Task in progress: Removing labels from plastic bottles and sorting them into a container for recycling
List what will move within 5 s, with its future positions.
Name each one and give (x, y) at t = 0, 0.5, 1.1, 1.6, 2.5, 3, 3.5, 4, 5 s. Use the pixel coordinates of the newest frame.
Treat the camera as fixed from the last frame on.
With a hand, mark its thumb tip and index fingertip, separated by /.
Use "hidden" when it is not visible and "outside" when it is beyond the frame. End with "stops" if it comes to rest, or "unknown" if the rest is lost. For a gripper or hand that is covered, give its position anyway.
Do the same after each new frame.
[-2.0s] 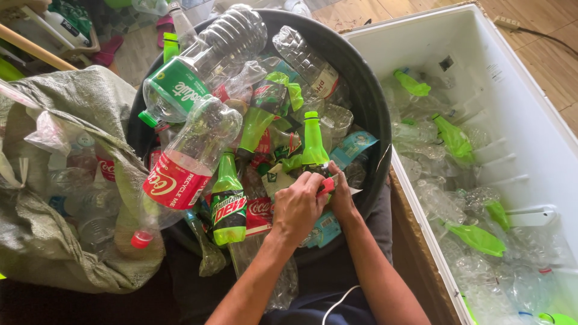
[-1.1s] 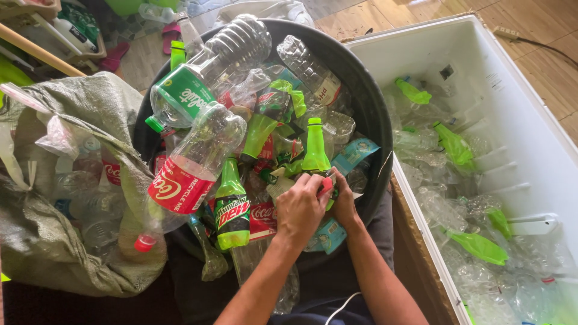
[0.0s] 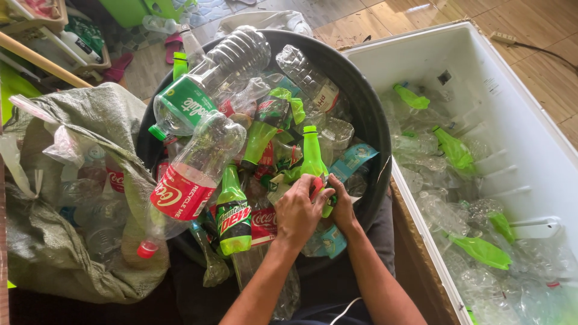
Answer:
green plastic soda bottle: (313, 165) (312, 166) (321, 167) (321, 169) (334, 170) (344, 168) (343, 172) (325, 164) (330, 160)
red utility cutter: (317, 185) (321, 189) (300, 185) (306, 187) (268, 176) (335, 220) (306, 195) (307, 189) (296, 182)
Mountain Dew label: (326, 190) (326, 191) (324, 184) (330, 186) (296, 173) (335, 181) (309, 174) (303, 155) (305, 173)
left hand: (334, 190)/(318, 186) (325, 189)/(319, 187) (320, 182)/(307, 177) (314, 184)/(309, 187) (281, 168)/(272, 163) (330, 218)/(342, 199) (323, 194)/(316, 182) (336, 200)/(311, 172) (321, 182)/(300, 168)
right hand: (333, 174)/(324, 180) (331, 177)/(329, 172) (337, 172)/(327, 177) (320, 190)/(316, 178) (327, 187)/(326, 175) (331, 189)/(328, 180) (327, 181)/(326, 159) (331, 182)/(324, 164) (322, 182)/(327, 162)

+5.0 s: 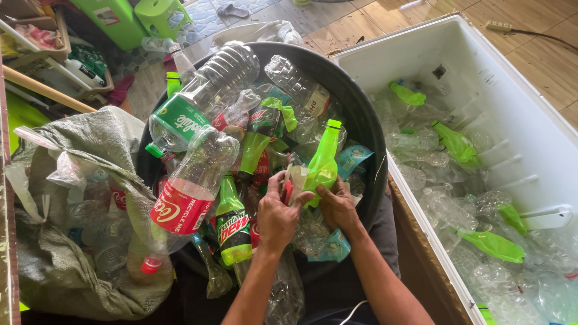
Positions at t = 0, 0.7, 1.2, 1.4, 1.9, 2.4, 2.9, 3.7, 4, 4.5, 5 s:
green plastic soda bottle: (323, 163) (315, 165) (325, 164) (330, 167) (320, 175) (322, 172) (322, 174) (319, 179) (322, 182) (320, 185) (343, 175)
red utility cutter: (287, 190) (283, 189) (301, 198) (304, 200) (296, 193) (298, 193) (299, 195) (293, 192) (284, 191) (289, 191) (283, 190)
Mountain Dew label: (298, 179) (294, 177) (315, 184) (317, 186) (310, 188) (310, 187) (306, 188) (303, 188) (300, 184) (298, 184) (308, 189)
left hand: (311, 187)/(292, 174) (297, 184)/(294, 190) (325, 199)/(309, 201) (320, 198)/(307, 210) (311, 190)/(307, 199) (318, 191)/(312, 194) (320, 190)/(307, 187) (305, 187)/(307, 201) (292, 189)/(299, 176) (299, 191)/(290, 182) (293, 190)/(282, 172)
right hand: (317, 186)/(321, 165) (318, 187)/(319, 166) (325, 183)/(323, 161) (323, 187)/(320, 167) (326, 199)/(316, 182) (320, 195)/(314, 174) (318, 198)/(313, 170) (317, 207)/(312, 188) (325, 208)/(316, 189) (321, 202)/(318, 187) (342, 187)/(328, 155)

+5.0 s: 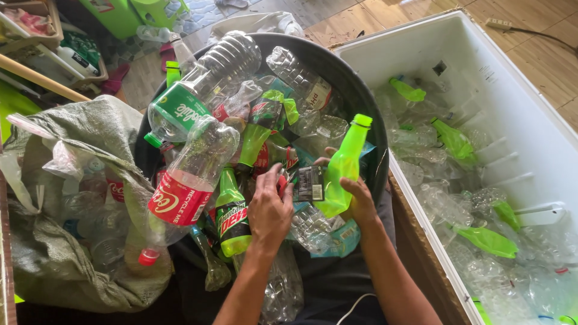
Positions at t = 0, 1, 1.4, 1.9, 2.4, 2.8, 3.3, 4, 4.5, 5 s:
green plastic soda bottle: (343, 169) (382, 162) (387, 162) (381, 161) (361, 166) (319, 181) (354, 152) (349, 112) (344, 134) (422, 162)
red utility cutter: (282, 184) (327, 206) (345, 199) (344, 205) (312, 178) (314, 176) (316, 173) (306, 161) (325, 149) (392, 174)
Mountain Dew label: (308, 183) (340, 187) (346, 187) (347, 199) (325, 168) (327, 166) (330, 164) (328, 109) stops
left hand: (292, 184)/(281, 166) (329, 213)/(322, 209) (339, 208)/(339, 179) (333, 210)/(338, 202) (314, 178)/(313, 183) (316, 169)/(326, 170) (340, 174)/(325, 158) (319, 158)/(322, 150) (339, 144)/(332, 133) (399, 181)/(392, 182)
right hand: (342, 181)/(328, 149) (399, 166)/(376, 139) (406, 167)/(379, 140) (396, 166)/(373, 140) (354, 174)/(344, 147) (302, 201)/(315, 160) (329, 168)/(345, 152) (335, 115)/(359, 104) (356, 138)/(359, 126) (430, 172)/(434, 163)

